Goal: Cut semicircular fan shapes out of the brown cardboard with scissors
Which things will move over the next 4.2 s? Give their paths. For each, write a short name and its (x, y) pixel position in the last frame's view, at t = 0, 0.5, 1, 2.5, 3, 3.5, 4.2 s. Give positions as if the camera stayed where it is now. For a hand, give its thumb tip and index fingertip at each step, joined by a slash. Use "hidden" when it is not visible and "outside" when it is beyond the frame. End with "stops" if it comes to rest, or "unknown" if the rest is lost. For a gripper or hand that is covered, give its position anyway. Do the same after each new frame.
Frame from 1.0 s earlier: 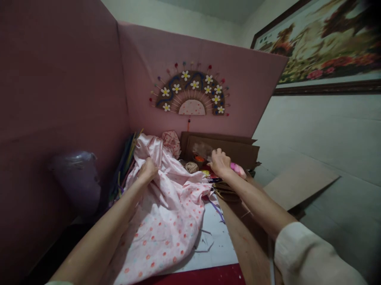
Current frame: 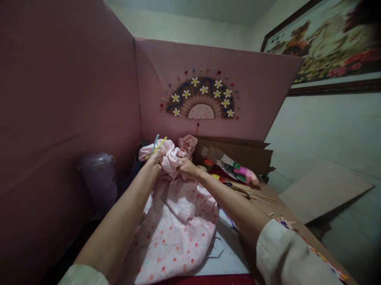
bunch of colored pipe cleaners: (147, 162) (151, 159) (139, 158) hidden (136, 161) (131, 159) (150, 166)
right hand: (174, 169)/(171, 169) (176, 168)/(178, 167) (186, 163)/(188, 168) unknown

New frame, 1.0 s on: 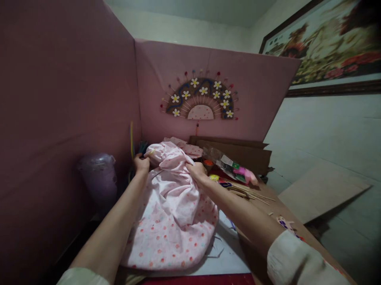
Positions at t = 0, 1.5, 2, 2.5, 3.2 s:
pink polka-dot fabric: (173, 206) hidden (174, 205) (177, 206) (180, 207)
bunch of colored pipe cleaners: (138, 158) hidden (135, 161) (130, 160) (149, 167)

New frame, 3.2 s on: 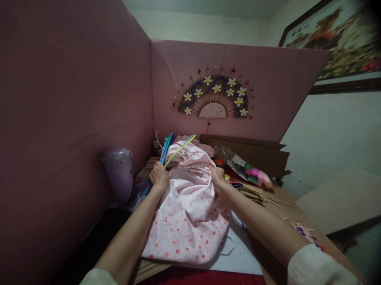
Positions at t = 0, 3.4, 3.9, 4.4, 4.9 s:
pink polka-dot fabric: (190, 203) (189, 215) stops
bunch of colored pipe cleaners: (161, 162) (164, 167) (171, 164) (171, 167) (171, 169)
small purple block: (157, 173) (157, 173) (154, 160) (149, 143) (227, 174)
left hand: (165, 169)/(161, 166) (175, 170)/(173, 163) (169, 160)/(167, 159) unknown
right hand: (208, 164)/(208, 167) (178, 155)/(177, 150) (141, 162)/(143, 158) (155, 146)/(154, 135) (229, 174)/(228, 170)

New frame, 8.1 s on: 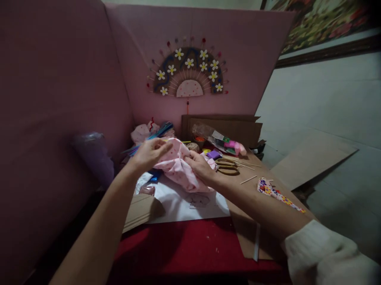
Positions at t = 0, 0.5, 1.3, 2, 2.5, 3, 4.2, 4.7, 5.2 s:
pink polka-dot fabric: (182, 165) (180, 175) (175, 188) (173, 188) (174, 191) (169, 190) (185, 207) (184, 206) (182, 207)
left hand: (172, 145)/(168, 147) (164, 169)/(166, 152) (159, 215)/(165, 217) (159, 213)/(165, 209) (185, 168)/(190, 166) (196, 214)/(199, 218) (150, 218)/(164, 217) unknown
right hand: (184, 157)/(180, 158) (178, 172)/(176, 175) (197, 175)/(198, 169) (205, 170)/(206, 170) (224, 187)/(223, 191) (199, 182)/(198, 182) (186, 184)/(182, 182) (181, 179)/(179, 175) (188, 177)/(185, 171)

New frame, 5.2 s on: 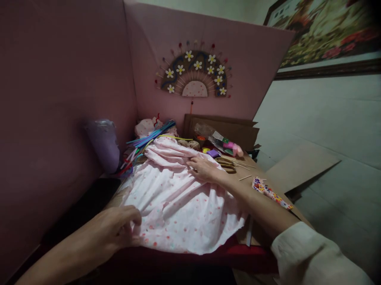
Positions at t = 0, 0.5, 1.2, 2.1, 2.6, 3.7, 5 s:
pink polka-dot fabric: (182, 198) (180, 200) (179, 199) (184, 197) (179, 196) (184, 186) (175, 191)
right hand: (189, 171)/(185, 166) (175, 169)/(172, 169) (169, 161)/(171, 159) (198, 170)/(200, 174) (204, 229)/(200, 226) (199, 178)/(200, 176) (240, 209)/(223, 193)

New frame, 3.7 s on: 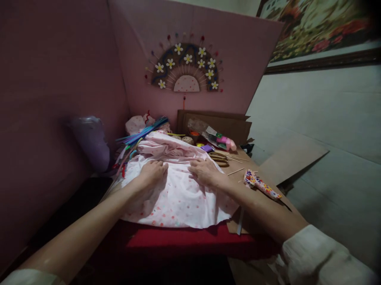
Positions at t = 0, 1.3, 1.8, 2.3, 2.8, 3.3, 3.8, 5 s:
pink polka-dot fabric: (177, 182) (168, 187) (172, 185) (172, 180) (171, 174) (168, 173) stops
right hand: (192, 173)/(193, 171) (231, 201)/(215, 187) (252, 186)/(241, 185) (239, 175)/(229, 177) (219, 159)/(210, 153) (216, 183)/(213, 188) (207, 188)/(200, 190) (173, 188)/(171, 187)

